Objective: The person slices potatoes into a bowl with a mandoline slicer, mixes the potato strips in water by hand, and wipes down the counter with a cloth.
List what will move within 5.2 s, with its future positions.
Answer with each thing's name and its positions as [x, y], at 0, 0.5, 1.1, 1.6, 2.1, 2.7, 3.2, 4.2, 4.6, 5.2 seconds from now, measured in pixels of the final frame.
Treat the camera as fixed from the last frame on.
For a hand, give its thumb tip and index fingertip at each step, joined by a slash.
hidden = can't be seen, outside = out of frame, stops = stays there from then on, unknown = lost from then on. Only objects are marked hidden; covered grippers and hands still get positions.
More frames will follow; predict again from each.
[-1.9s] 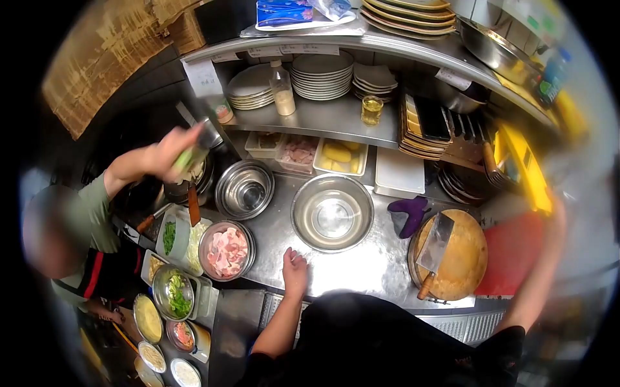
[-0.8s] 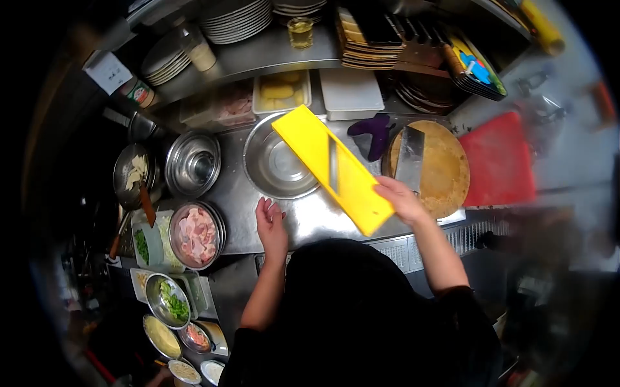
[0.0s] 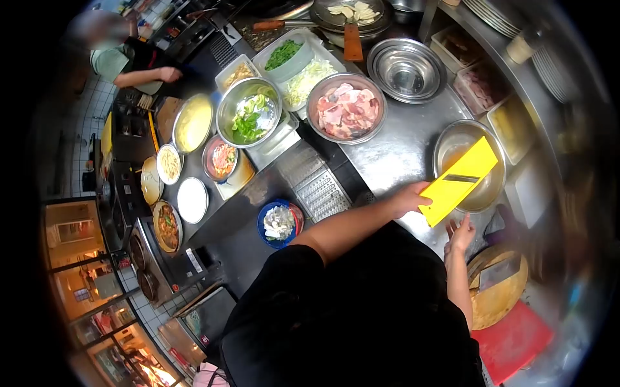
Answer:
yellow mandoline slicer: [459, 181] [464, 171] [455, 170] [448, 159] [447, 158] [448, 158] [451, 164] [474, 171] [469, 174] [469, 174]
blue hand guard with red knob: [577, 288] [577, 288] [577, 288] [577, 288] [578, 284] [578, 279] [581, 298] [492, 258] [487, 251] [485, 257]
left hand: [432, 202]/[438, 189] [438, 192]/[440, 186] [442, 194]/[439, 191] [440, 192]/[438, 188] [441, 193]/[439, 189] [444, 194]/[441, 189] [445, 194]/[440, 188] [482, 213]/[481, 181] [492, 245]/[497, 229] [495, 255]/[498, 245]
right hand: [465, 212]/[468, 218] [462, 214]/[475, 215] [494, 254]/[513, 248] [569, 323]/[576, 328] [578, 296]/[581, 294] [573, 294]/[581, 289] [585, 297]/[582, 299] [502, 271]/[506, 255] [496, 264]/[498, 253] [492, 269]/[495, 257]

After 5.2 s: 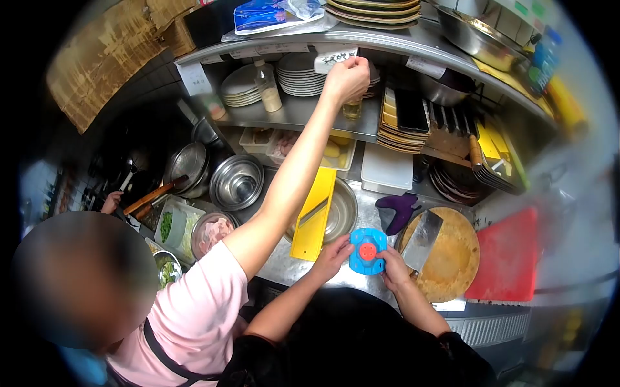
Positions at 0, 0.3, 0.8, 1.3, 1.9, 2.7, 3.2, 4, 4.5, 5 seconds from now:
blue hand guard with red knob: [368, 252] [366, 253] [347, 243] [255, 245] [258, 238] [262, 228] [278, 191] [294, 215] [303, 227] [312, 225]
large peeled potato: [326, 150] [326, 150] [326, 150] [326, 150] [324, 148] [334, 145] [311, 183] [307, 214] [312, 230] [315, 222]
left hand: [353, 247]/[355, 237] [353, 247]/[356, 238] [335, 241]/[338, 230] [259, 252]/[249, 239] [268, 251]/[264, 238] [266, 242]/[260, 229] [276, 201]/[268, 186] [293, 224]/[289, 201] [300, 236]/[303, 217] [312, 234]/[313, 219]
right hand: [377, 254]/[373, 245] [376, 255]/[371, 246] [354, 250]/[356, 237] [355, 201]/[359, 190] [330, 155]/[331, 141] [336, 131]/[333, 137] [317, 169]/[308, 175] [314, 204]/[305, 200] [319, 221]/[307, 226] [319, 253]/[296, 267]

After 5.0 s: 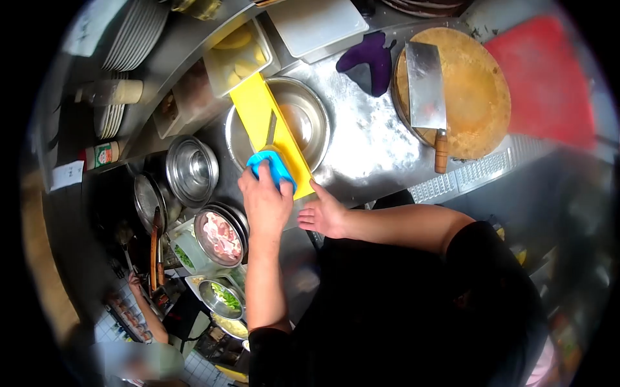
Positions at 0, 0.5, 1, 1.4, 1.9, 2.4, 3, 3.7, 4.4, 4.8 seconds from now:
blue hand guard with red knob: [271, 170] [259, 129] [263, 143] [252, 113] [253, 115] [254, 115] [245, 94] [263, 129] [287, 171] [260, 119]
large peeled potato: [275, 161] hidden hidden hidden hidden hidden hidden hidden [292, 158] hidden
left hand: [281, 179]/[267, 162] [263, 126]/[253, 116] [266, 139]/[257, 126] [254, 110]/[246, 102] [255, 114]/[248, 105] [256, 114]/[248, 106] [249, 95]/[241, 95] [264, 125]/[255, 119] [285, 162]/[274, 150] [261, 116]/[253, 109]
right hand: [311, 181]/[303, 206] [309, 172]/[284, 182] [308, 170]/[282, 177] [306, 166]/[279, 176] [305, 166]/[278, 176] [308, 164]/[277, 175] [313, 163]/[281, 173] stops

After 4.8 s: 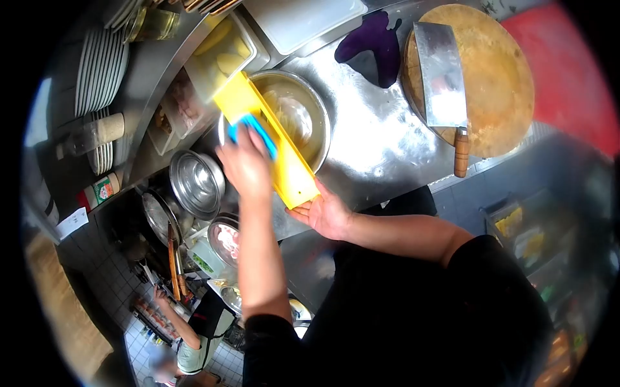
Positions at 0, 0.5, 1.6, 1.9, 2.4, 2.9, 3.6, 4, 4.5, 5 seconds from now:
blue hand guard with red knob: [253, 136] [240, 116] [243, 110] [269, 147] [281, 166] [292, 181] [257, 123] [295, 181] [296, 179] [291, 168]
left hand: [254, 132]/[243, 126] [243, 114]/[235, 111] [246, 112]/[238, 109] [269, 145]/[258, 136] [280, 159]/[267, 147] [289, 168]/[275, 155] [257, 120]/[247, 115] [293, 168]/[278, 156] [293, 167]/[278, 154] [289, 159]/[276, 150]

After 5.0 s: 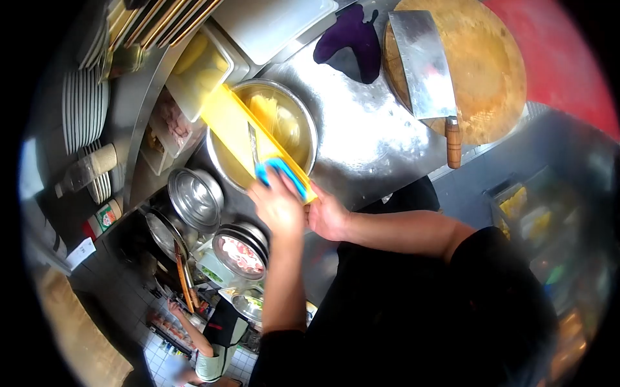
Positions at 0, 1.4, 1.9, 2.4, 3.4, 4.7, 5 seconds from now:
blue hand guard with red knob: [281, 178] [228, 110] [235, 118] [246, 131] [270, 162] [228, 115] [208, 177]
left hand: [277, 169]/[264, 162] [229, 109]/[221, 113] [237, 118]/[228, 122] [246, 127]/[237, 129] [270, 153]/[258, 151] [228, 110]/[220, 115] [196, 175]/[193, 170]
right hand: [311, 180]/[287, 187] [308, 179]/[285, 194] [308, 178]/[284, 192] [308, 179]/[284, 194] [309, 180]/[286, 196] [315, 175]/[284, 199] [311, 196]/[302, 211]

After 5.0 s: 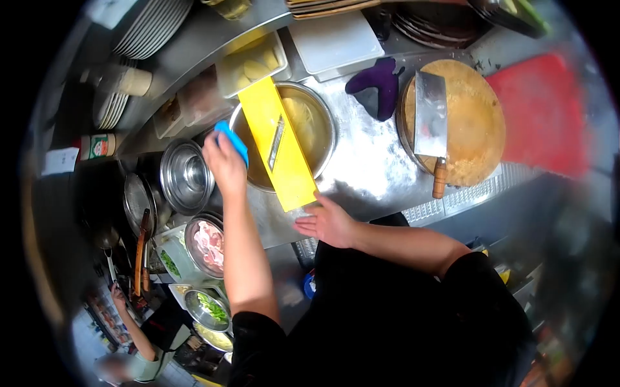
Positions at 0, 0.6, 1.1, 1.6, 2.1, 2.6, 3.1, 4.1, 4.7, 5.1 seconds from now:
blue hand guard with red knob: [232, 144] [267, 259] [300, 279] [319, 277] [298, 273] [286, 262] [280, 256] [233, 221] [251, 204] [253, 208]
peeled potato piece: hidden hidden hidden hidden hidden hidden hidden [246, 132] [272, 165] [267, 172]
left hand: [223, 136]/[220, 133] [250, 260]/[254, 250] [287, 282]/[289, 276] [297, 280]/[298, 271] [284, 273]/[288, 267] [274, 263]/[277, 254] [267, 257]/[271, 248] [226, 228]/[217, 211] [240, 209]/[229, 187] [255, 214]/[230, 194]
right hand: [316, 194]/[299, 210] [259, 116]/[261, 112] [258, 90]/[264, 80] [276, 314]/[257, 294] [251, 107]/[248, 95] [253, 76]/[249, 66] [261, 68]/[256, 54] [246, 134]/[236, 120] [279, 156]/[264, 149] [274, 173]/[266, 165]

